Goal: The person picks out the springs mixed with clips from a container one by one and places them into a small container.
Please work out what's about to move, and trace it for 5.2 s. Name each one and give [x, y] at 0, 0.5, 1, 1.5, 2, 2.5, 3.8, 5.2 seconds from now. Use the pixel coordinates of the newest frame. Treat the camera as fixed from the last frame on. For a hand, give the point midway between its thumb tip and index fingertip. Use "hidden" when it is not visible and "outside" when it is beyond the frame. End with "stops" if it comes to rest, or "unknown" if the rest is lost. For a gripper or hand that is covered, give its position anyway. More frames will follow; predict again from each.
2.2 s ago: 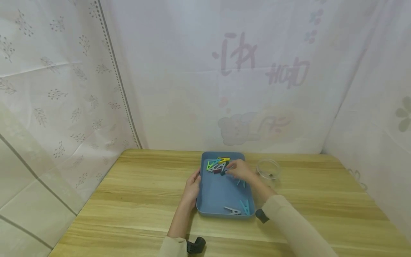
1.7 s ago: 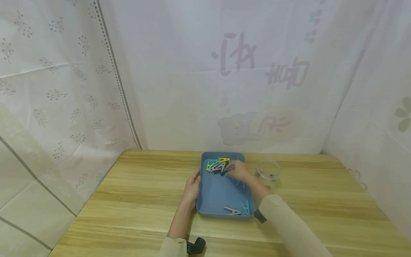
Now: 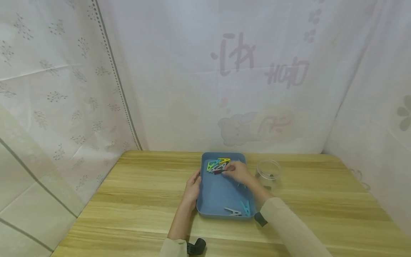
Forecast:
small dark spring: [223, 171] [225, 170] [227, 167] [231, 166] [236, 163] [242, 163] [254, 161] [269, 162]
right hand: [232, 174] [233, 172] [237, 170] [239, 167] [244, 165] [250, 165] [263, 164] [278, 165]

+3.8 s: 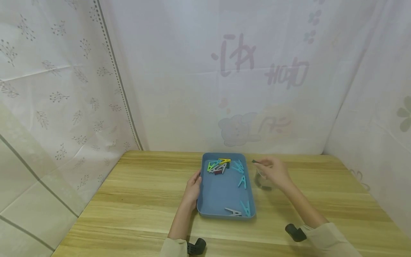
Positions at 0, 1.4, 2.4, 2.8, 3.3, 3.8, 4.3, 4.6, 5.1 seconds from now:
small dark spring: [254, 161] [269, 163] [269, 166] [266, 168] [268, 174] stops
right hand: [263, 164] [279, 165] [280, 170] [277, 172] [276, 172] [277, 167] [274, 163] [271, 162] [262, 158]

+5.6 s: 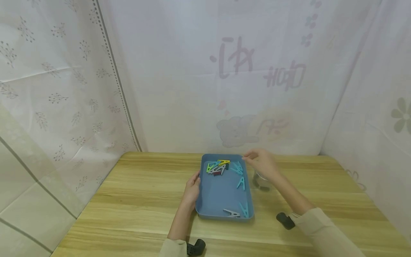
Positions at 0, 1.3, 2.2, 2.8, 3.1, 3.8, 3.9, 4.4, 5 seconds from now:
right hand: [251, 157] [236, 164] [229, 169] [227, 170] [226, 172] [226, 175] stops

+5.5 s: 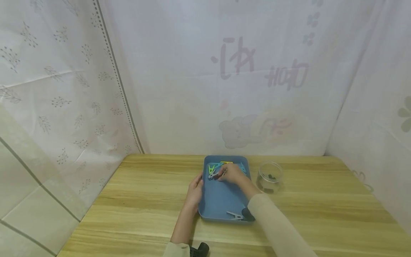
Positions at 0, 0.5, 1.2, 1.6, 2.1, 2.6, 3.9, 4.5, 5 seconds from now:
dark red spring: [218, 176] [217, 172] [217, 168] [217, 167] [219, 167] [221, 167] [236, 166] [244, 167] [250, 168]
right hand: [227, 179] [224, 175] [226, 170] [226, 171] [227, 170] [231, 170] [245, 169] [253, 170] [259, 171]

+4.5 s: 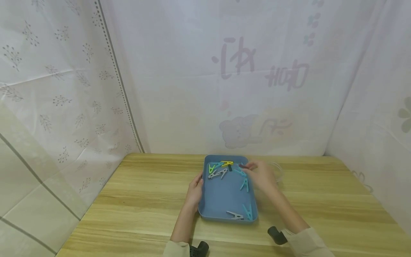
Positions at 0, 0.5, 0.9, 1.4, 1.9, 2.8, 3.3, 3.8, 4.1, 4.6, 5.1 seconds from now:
dark red spring: [244, 166] [250, 167] [254, 167] [259, 167] [265, 167] [268, 169] [267, 175] stops
right hand: [253, 170] [259, 170] [263, 170] [268, 170] [275, 171] [279, 173] [278, 173] [277, 171] [275, 168] [267, 165] [257, 163]

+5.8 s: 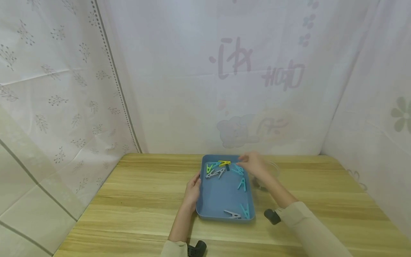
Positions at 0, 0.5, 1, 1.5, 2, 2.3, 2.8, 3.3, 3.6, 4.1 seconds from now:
right hand: [246, 163] [241, 164] [239, 163] [237, 164] [236, 166] [236, 167] stops

